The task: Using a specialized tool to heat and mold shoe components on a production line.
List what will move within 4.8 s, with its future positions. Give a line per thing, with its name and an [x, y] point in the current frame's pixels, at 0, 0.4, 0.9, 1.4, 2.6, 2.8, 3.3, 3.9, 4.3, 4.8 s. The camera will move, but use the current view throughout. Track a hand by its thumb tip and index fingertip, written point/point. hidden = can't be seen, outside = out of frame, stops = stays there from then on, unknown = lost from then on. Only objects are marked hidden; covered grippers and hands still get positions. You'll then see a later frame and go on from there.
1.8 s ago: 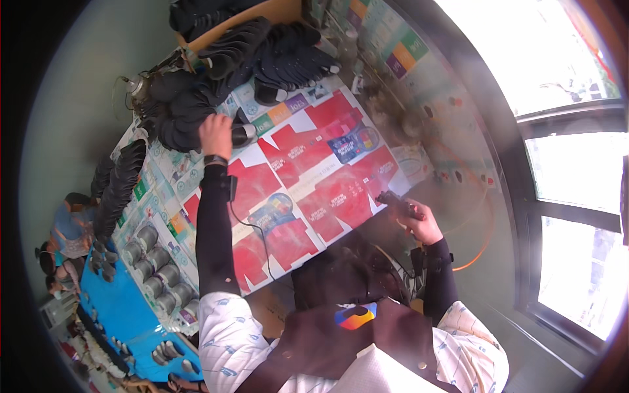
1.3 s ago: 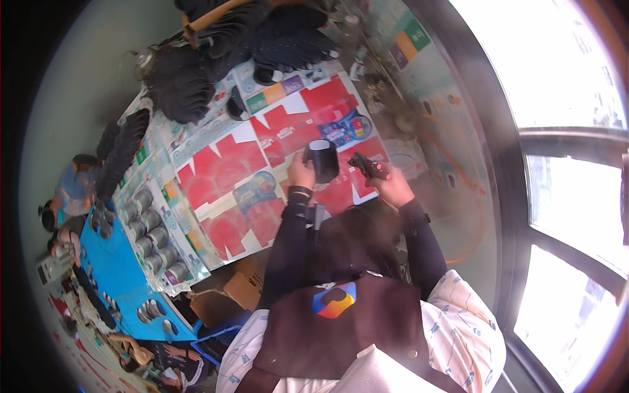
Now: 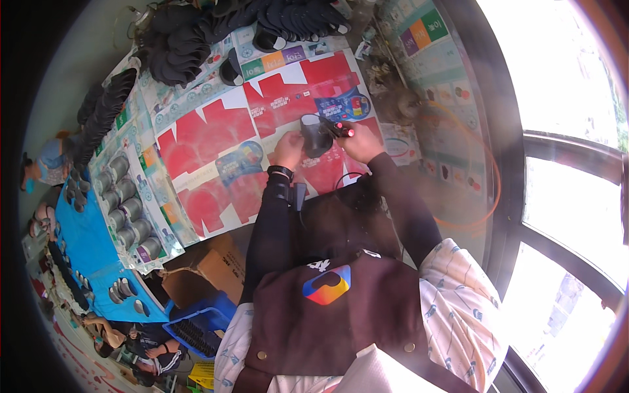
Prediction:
black spray gun with red knobs: [336, 128] [340, 132] [342, 134] [345, 140] [340, 127] [331, 123] [340, 121] [337, 124] [338, 131] [363, 123]
left hand: [301, 136]/[298, 130] [303, 134]/[301, 130] [298, 135]/[297, 131] [298, 135]/[295, 130] [298, 134]/[290, 132] [271, 141]/[266, 138] [262, 148]/[261, 146] [266, 145]/[267, 143] [280, 137]/[279, 137] [307, 142]/[303, 135]
right hand: [340, 135]/[340, 127] [343, 135]/[346, 131] [342, 140]/[340, 134] [344, 149]/[343, 142] [343, 138]/[342, 136] [331, 132]/[333, 134] [338, 133]/[338, 134] [340, 132]/[339, 134] [345, 140]/[343, 138] [365, 133]/[359, 126]

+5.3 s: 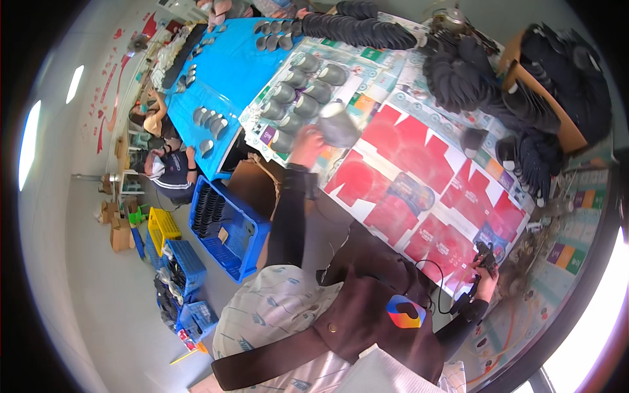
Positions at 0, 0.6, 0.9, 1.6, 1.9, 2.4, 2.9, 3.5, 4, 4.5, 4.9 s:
black spray gun with red knobs: [486, 258] [452, 225] [452, 231] [460, 286] [472, 295] [467, 286] [482, 267] [475, 258] [462, 249] [464, 274] [456, 294]
black shoe heel piece with white patch: [337, 125] [261, 130] [262, 129] [262, 129] [262, 129] [262, 129] [262, 129] [262, 129] [262, 129] hidden hidden
black shoe heel piece with white patch: [473, 140] [473, 140] [473, 140] [488, 138] [496, 137] [512, 137] [509, 156] stops
left hand: [320, 136]/[320, 126] [265, 143]/[266, 139] [257, 139]/[255, 144] [487, 148]/[496, 147] [486, 145]/[486, 142] [493, 122]/[503, 106] [332, 201]/[334, 199] [291, 250]/[288, 248] [206, 174]/[196, 172] [332, 95]/[331, 95] [501, 142]/[509, 136]
right hand: [481, 265]/[484, 254] [444, 232]/[449, 226] [442, 238]/[448, 232] [451, 291]/[458, 283] [464, 302]/[468, 295] [459, 292]/[463, 285] [474, 265]/[487, 262] [467, 261]/[482, 260] [454, 256]/[469, 243] [458, 279]/[468, 275] [449, 302]/[460, 296]

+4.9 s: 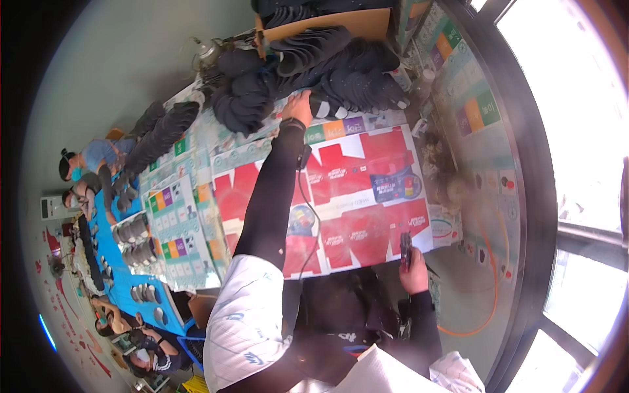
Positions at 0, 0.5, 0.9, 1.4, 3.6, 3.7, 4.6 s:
black spray gun with red knobs: [406, 250] [414, 219] [327, 228] [265, 230] [262, 223] [264, 225] [266, 235]
black shoe heel piece with white patch: [317, 105] [267, 206] [212, 274] [245, 229] stops
left hand: [308, 102]/[309, 90] [266, 205]/[262, 191] [220, 276]/[218, 274] [260, 221]/[256, 219] [253, 223]/[255, 220] stops
right hand: [407, 261]/[411, 247] [410, 231]/[410, 219] [328, 239]/[325, 226] [270, 239]/[273, 231] [264, 233]/[268, 227] [265, 232]/[269, 227] [266, 239]/[269, 234]

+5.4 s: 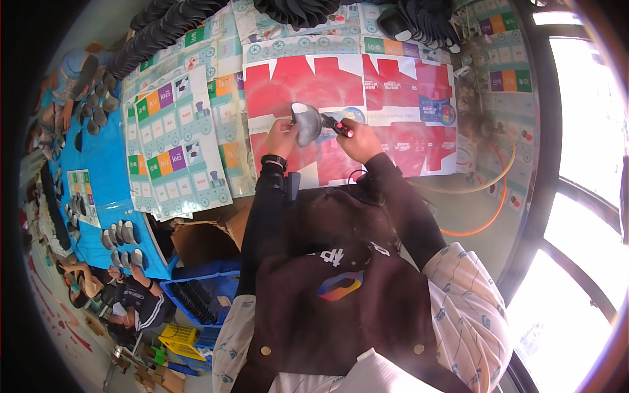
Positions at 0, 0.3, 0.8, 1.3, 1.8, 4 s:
black spray gun with red knobs: [335, 125] [326, 132] [323, 115] [324, 111] [320, 118] [388, 140]
black shoe heel piece with white patch: [306, 124] [301, 123] [305, 122] [305, 122] [305, 122] [190, 81]
left hand: [296, 122]/[289, 121] [288, 124]/[278, 121] [251, 135]/[251, 135] [254, 132]/[255, 132] [259, 130]/[260, 130] [168, 101]/[163, 103]
right hand: [342, 131]/[343, 127] [329, 140]/[328, 140] [327, 124]/[327, 124] [326, 122]/[326, 121] [328, 129]/[325, 127] [376, 148]/[373, 139]

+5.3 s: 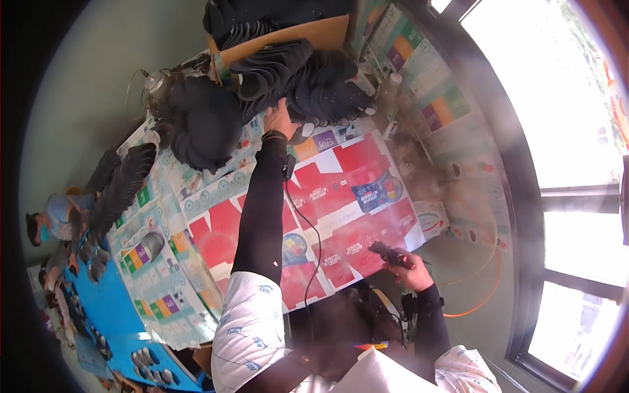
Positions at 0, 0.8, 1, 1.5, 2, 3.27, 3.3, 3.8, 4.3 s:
black spray gun with red knobs: [391, 254] [316, 265] [303, 270] [292, 276] [298, 271] [302, 271] [302, 271] [301, 278] [292, 265]
black shoe heel piece with white patch: [296, 130] [272, 289] [283, 268] [286, 270] [285, 267] [287, 269] [287, 269] [284, 269] [281, 270]
left hand: [294, 123]/[284, 100] [267, 291]/[253, 283] [277, 272]/[266, 265] [275, 270]/[271, 267] [273, 268]/[272, 265] [276, 269]/[273, 266] [277, 269]/[273, 266] [272, 269]/[268, 268] [249, 283]/[249, 280]
right hand: [391, 265]/[388, 251] [326, 272]/[321, 261] [312, 278]/[307, 267] [298, 280]/[298, 273] [302, 279]/[302, 271] [309, 277]/[309, 269] [309, 277]/[309, 269] [305, 289]/[305, 285] [298, 274]/[302, 275]

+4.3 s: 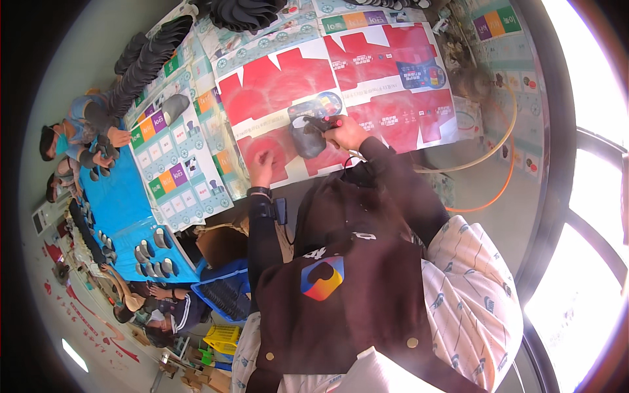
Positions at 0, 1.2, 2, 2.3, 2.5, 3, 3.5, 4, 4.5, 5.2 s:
black spray gun with red knobs: [322, 123] [332, 132] [361, 106] [368, 115] [361, 107] [401, 105] [447, 121] [417, 99] [348, 121] [321, 125]
black shoe heel piece with white patch: [308, 137] [308, 137] [151, 142] [149, 133] stops
black shoe heel piece with white patch: outside outside outside outside outside outside outside [276, 144] [304, 132] [313, 129]
left hand: [270, 148]/[269, 147] [296, 136]/[292, 139] [154, 153]/[153, 156] [177, 133]/[173, 131] [166, 142]/[162, 142] [325, 5]/outside outside [270, 130]/[262, 122] [294, 134]/[283, 129] [297, 132]/[294, 130]
right hand: [326, 132]/[330, 136] [345, 138]/[339, 127] [364, 117]/[357, 110] [367, 127]/[361, 112] [364, 119]/[364, 110] [405, 117]/[402, 104] [448, 131]/[443, 119] [422, 111]/[416, 99] [357, 133]/[354, 122] [326, 130]/[329, 125]

